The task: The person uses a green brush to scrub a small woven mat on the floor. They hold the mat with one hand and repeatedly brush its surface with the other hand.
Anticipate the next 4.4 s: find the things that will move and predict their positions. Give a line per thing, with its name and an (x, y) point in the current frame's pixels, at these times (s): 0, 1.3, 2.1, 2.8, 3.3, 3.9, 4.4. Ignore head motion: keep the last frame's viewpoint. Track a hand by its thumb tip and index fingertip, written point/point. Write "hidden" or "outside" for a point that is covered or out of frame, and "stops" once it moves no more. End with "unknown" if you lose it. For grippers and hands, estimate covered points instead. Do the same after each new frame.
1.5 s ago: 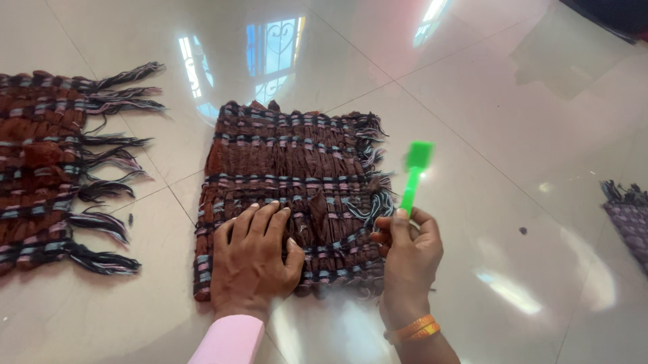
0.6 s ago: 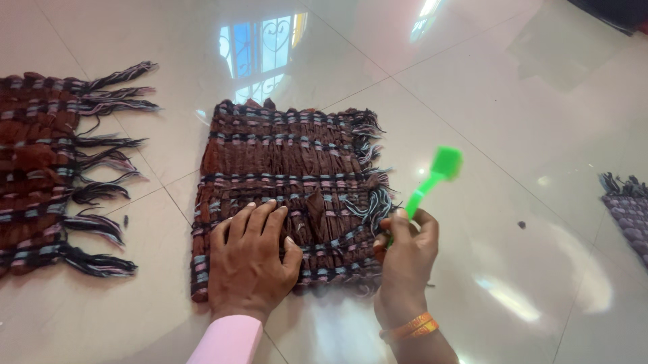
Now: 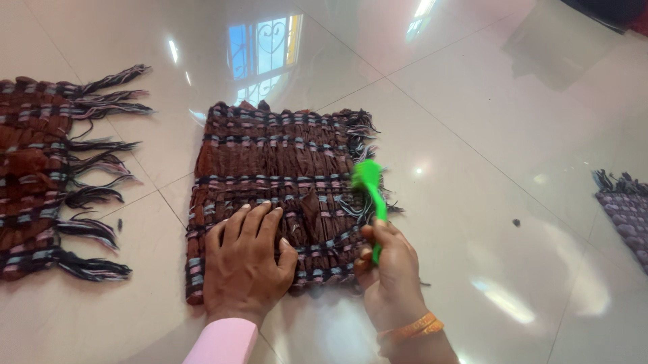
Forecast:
green scrub brush: (377, 200) (306, 169) (286, 190) (245, 194) (240, 210) (222, 184) (281, 160)
small dark brown woven mat: (281, 199) (305, 200) stops
left hand: (283, 241)/(274, 207) (260, 262)/(263, 227) (265, 269)/(264, 228) (266, 266)/(266, 230) (261, 264)/(264, 230) (264, 266)/(268, 232) (264, 259)/(264, 225)
right hand: (380, 223)/(376, 222) (299, 229)/(294, 222) (296, 233)/(289, 245) (277, 243)/(272, 252) (274, 247)/(273, 255) (272, 242)/(265, 244) (292, 225)/(285, 231)

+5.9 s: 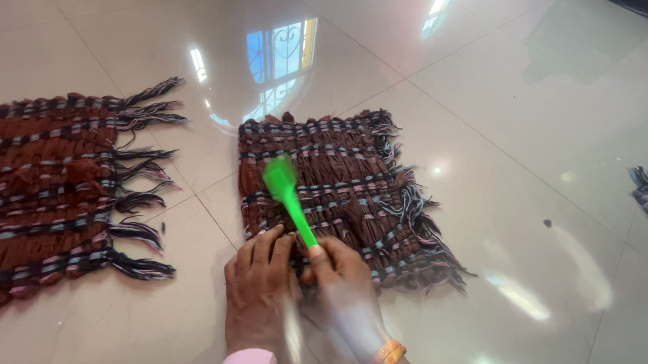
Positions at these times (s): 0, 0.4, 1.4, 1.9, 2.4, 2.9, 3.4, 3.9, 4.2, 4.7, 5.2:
green scrub brush: (293, 204) (279, 213) (329, 193) (295, 208) (314, 203) (280, 186) (309, 174) (310, 205) (353, 175) (316, 178) (312, 200)
small dark brown woven mat: (327, 205) (326, 206) (324, 209) (313, 208) (313, 207) (312, 207) (311, 207) (312, 207) (312, 207) (311, 207) (292, 208)
left hand: (289, 267)/(288, 231) (290, 269)/(288, 232) (295, 266)/(288, 223) (289, 257)/(286, 223) (289, 261)/(285, 224) (288, 260)/(286, 222) (288, 260)/(285, 222) (291, 261)/(287, 222) (288, 262)/(285, 224) (287, 259)/(284, 222) (273, 259)/(257, 248)
right hand: (316, 245)/(309, 253) (310, 248)/(305, 255) (329, 242)/(319, 244) (321, 251)/(314, 253) (324, 246)/(318, 258) (306, 240)/(301, 243) (315, 236)/(312, 237) (312, 241)/(307, 245) (324, 235)/(322, 238) (321, 233)/(316, 239) (336, 232)/(324, 239)

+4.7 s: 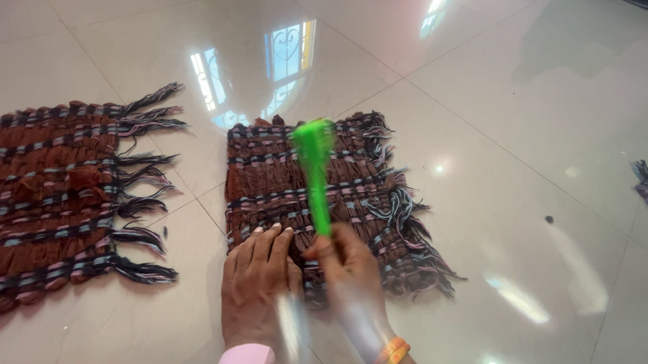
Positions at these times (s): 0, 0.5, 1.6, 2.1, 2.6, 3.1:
green scrub brush: (317, 179) (313, 201) (314, 202) (354, 178) (362, 169) (301, 199)
small dark brown woven mat: (312, 208) (294, 210) (298, 212) stops
left hand: (288, 261)/(285, 224) (275, 261)/(259, 250) (296, 264)/(288, 220) stops
right hand: (322, 234)/(317, 240) (337, 233)/(326, 240) (334, 238)/(329, 249) (347, 229)/(340, 235) (340, 231)/(332, 234) (316, 247)/(313, 252)

